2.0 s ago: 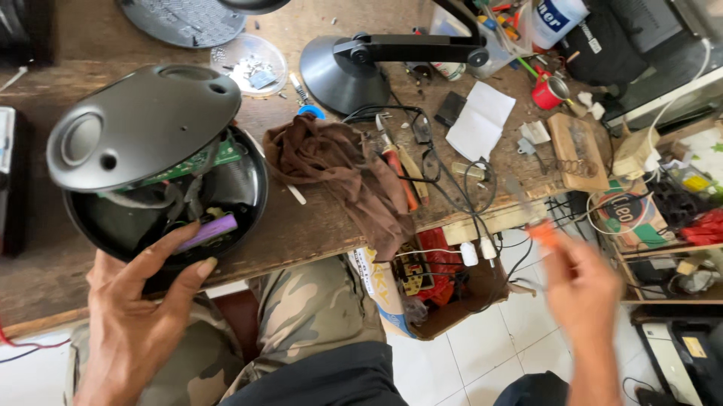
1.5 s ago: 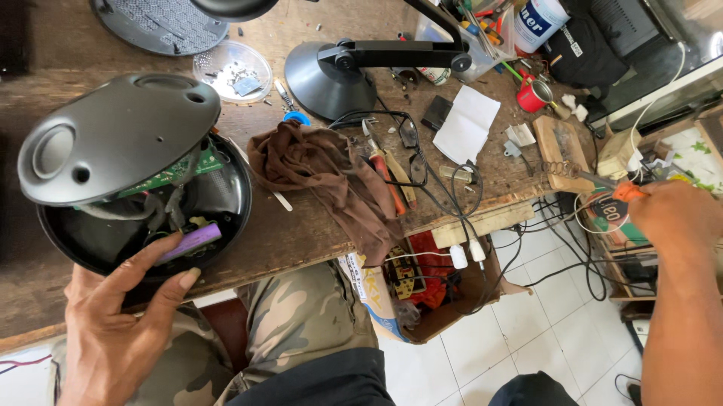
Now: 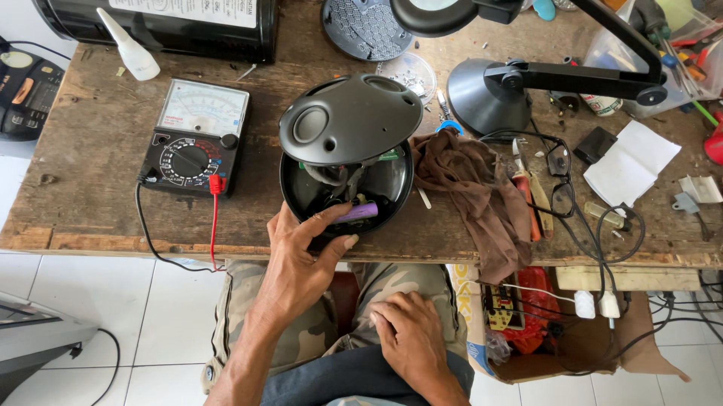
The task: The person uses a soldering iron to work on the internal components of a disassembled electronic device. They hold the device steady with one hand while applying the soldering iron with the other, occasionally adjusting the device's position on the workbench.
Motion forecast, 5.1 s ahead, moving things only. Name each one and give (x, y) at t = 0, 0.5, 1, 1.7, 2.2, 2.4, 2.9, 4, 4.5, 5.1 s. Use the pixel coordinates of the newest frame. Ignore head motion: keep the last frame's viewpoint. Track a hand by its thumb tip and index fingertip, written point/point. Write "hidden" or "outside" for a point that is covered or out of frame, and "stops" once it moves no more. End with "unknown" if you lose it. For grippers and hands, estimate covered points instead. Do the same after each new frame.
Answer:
right hand: (375, 314)/(371, 312) (375, 314)/(371, 310) (374, 314)/(370, 310) (377, 309)/(372, 305) (394, 288)/(391, 273) (392, 254)/(406, 219) (387, 221)/(400, 194) (361, 241)/(362, 214) stops

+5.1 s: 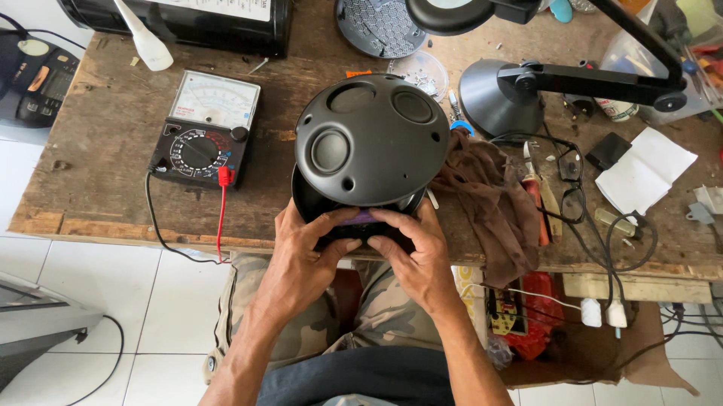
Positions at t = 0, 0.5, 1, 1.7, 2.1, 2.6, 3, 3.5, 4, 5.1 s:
right hand: (368, 237)/(372, 210) (369, 238)/(372, 209) (368, 240)/(372, 209) (368, 240)/(372, 210) (367, 240)/(373, 212) (368, 241)/(373, 214) (368, 240)/(372, 211) (375, 232)/(390, 202) (379, 191)/(383, 172) (389, 231)/(385, 222)

